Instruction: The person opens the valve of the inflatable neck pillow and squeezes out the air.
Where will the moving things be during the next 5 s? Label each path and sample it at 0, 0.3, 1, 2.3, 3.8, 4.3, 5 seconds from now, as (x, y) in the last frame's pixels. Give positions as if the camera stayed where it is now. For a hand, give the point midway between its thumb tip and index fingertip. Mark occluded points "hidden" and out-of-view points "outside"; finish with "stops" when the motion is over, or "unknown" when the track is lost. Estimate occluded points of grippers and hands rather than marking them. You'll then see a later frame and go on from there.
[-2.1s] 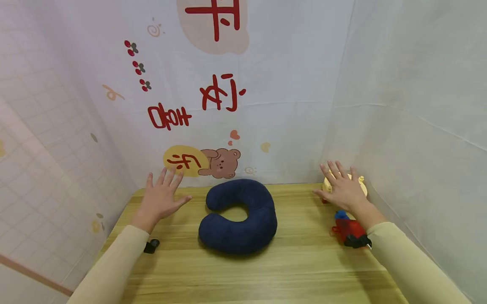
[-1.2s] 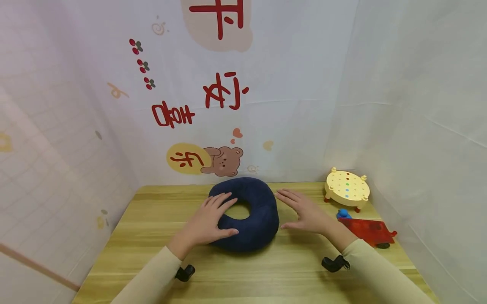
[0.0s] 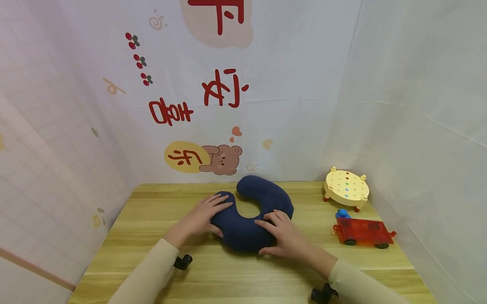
left hand: (227, 221) (230, 223) (251, 233) (262, 231) (262, 228) (264, 225) (265, 222)
right hand: (256, 241) (260, 233) (272, 228) (280, 228) (294, 247) (288, 247) (281, 246)

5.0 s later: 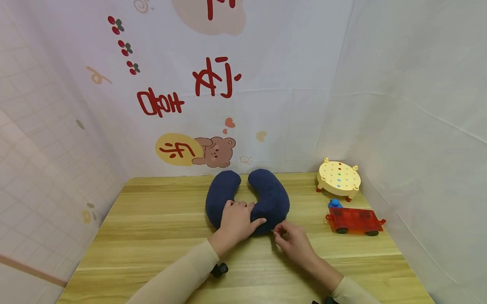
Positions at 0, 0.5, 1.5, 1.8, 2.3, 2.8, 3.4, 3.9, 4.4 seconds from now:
left hand: (260, 214) (259, 214) (244, 216) (246, 215) (246, 215) (237, 229) (242, 229) (243, 228) unknown
right hand: (275, 237) (274, 236) (271, 235) (267, 236) (261, 240) (262, 239) (260, 239) (251, 245) (242, 248)

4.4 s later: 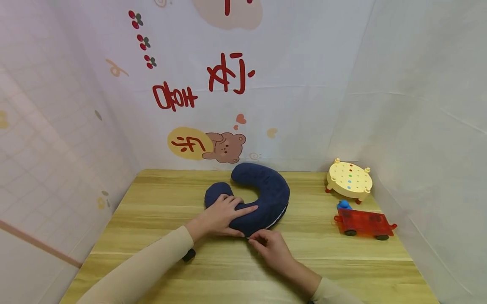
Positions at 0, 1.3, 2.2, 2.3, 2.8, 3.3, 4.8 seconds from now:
navy blue U-shaped neck pillow: (266, 209) (259, 217) (253, 219) stops
right hand: (248, 244) (275, 217) (263, 223) (262, 223) (255, 225) (255, 225) (255, 219)

